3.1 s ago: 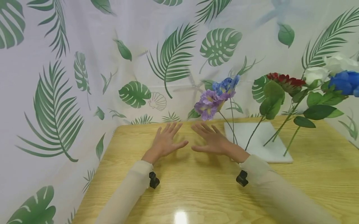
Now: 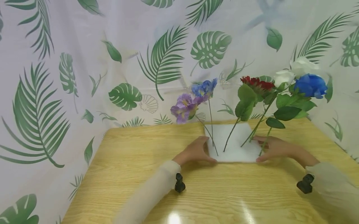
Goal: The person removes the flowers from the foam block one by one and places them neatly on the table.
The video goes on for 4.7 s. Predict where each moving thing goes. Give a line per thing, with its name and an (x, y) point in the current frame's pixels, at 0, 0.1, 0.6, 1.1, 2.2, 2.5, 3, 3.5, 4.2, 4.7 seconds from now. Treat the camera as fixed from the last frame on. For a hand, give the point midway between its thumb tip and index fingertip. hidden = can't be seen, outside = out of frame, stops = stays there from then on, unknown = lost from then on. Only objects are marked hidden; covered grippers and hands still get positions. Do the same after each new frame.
white foam block: (232, 142) (228, 143) (206, 143) (180, 145) (159, 145) stops
blue rose: (289, 108) (284, 108) (252, 107) (217, 108) (189, 109) stops
small white rose with dark leaves: (266, 111) (261, 110) (231, 111) (199, 113) (173, 113) stops
left hand: (214, 146) (211, 146) (190, 147) (167, 149) (148, 149) stops
right hand: (253, 146) (249, 145) (226, 145) (202, 146) (182, 146) (182, 146) (185, 138) (184, 135) stops

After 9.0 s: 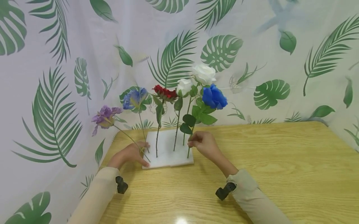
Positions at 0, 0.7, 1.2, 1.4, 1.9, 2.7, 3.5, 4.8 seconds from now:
blue rose: (202, 114) (198, 114) (201, 112) (200, 111) (198, 109) (199, 110) (202, 116) (211, 106)
right hand: (194, 140) (192, 143) (192, 144) (192, 144) (193, 143) (193, 143) (194, 141) (201, 132)

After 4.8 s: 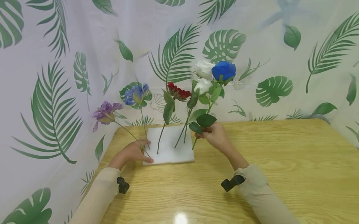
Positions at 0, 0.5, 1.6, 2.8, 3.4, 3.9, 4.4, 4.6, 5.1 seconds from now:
blue rose: (212, 103) (225, 99) (222, 128) (215, 147) (211, 149) stops
right hand: (202, 129) (214, 126) (228, 147) (222, 158) (219, 159) stops

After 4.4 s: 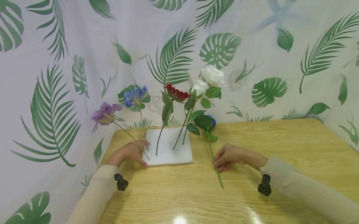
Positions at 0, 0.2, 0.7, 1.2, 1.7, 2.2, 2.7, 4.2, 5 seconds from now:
small white rose with dark leaves: (188, 115) (188, 115) (188, 115) (188, 115) (188, 115) (188, 115) (187, 115) (183, 109) (188, 115)
right hand: (218, 160) (217, 160) (217, 158) (215, 148) (201, 136) (190, 135) (184, 133) (181, 129) (190, 135)

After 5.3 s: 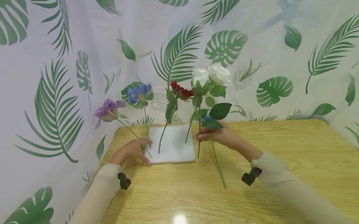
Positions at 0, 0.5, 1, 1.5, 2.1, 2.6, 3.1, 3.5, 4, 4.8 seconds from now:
small white rose with dark leaves: (200, 114) (223, 112) (245, 110) (246, 118) (242, 126) (237, 133) (236, 137) (234, 142) (232, 145) (232, 146)
right hand: (202, 135) (220, 135) (236, 132) (241, 134) (241, 141) (239, 144) (239, 147) (238, 150) (236, 151) (235, 151)

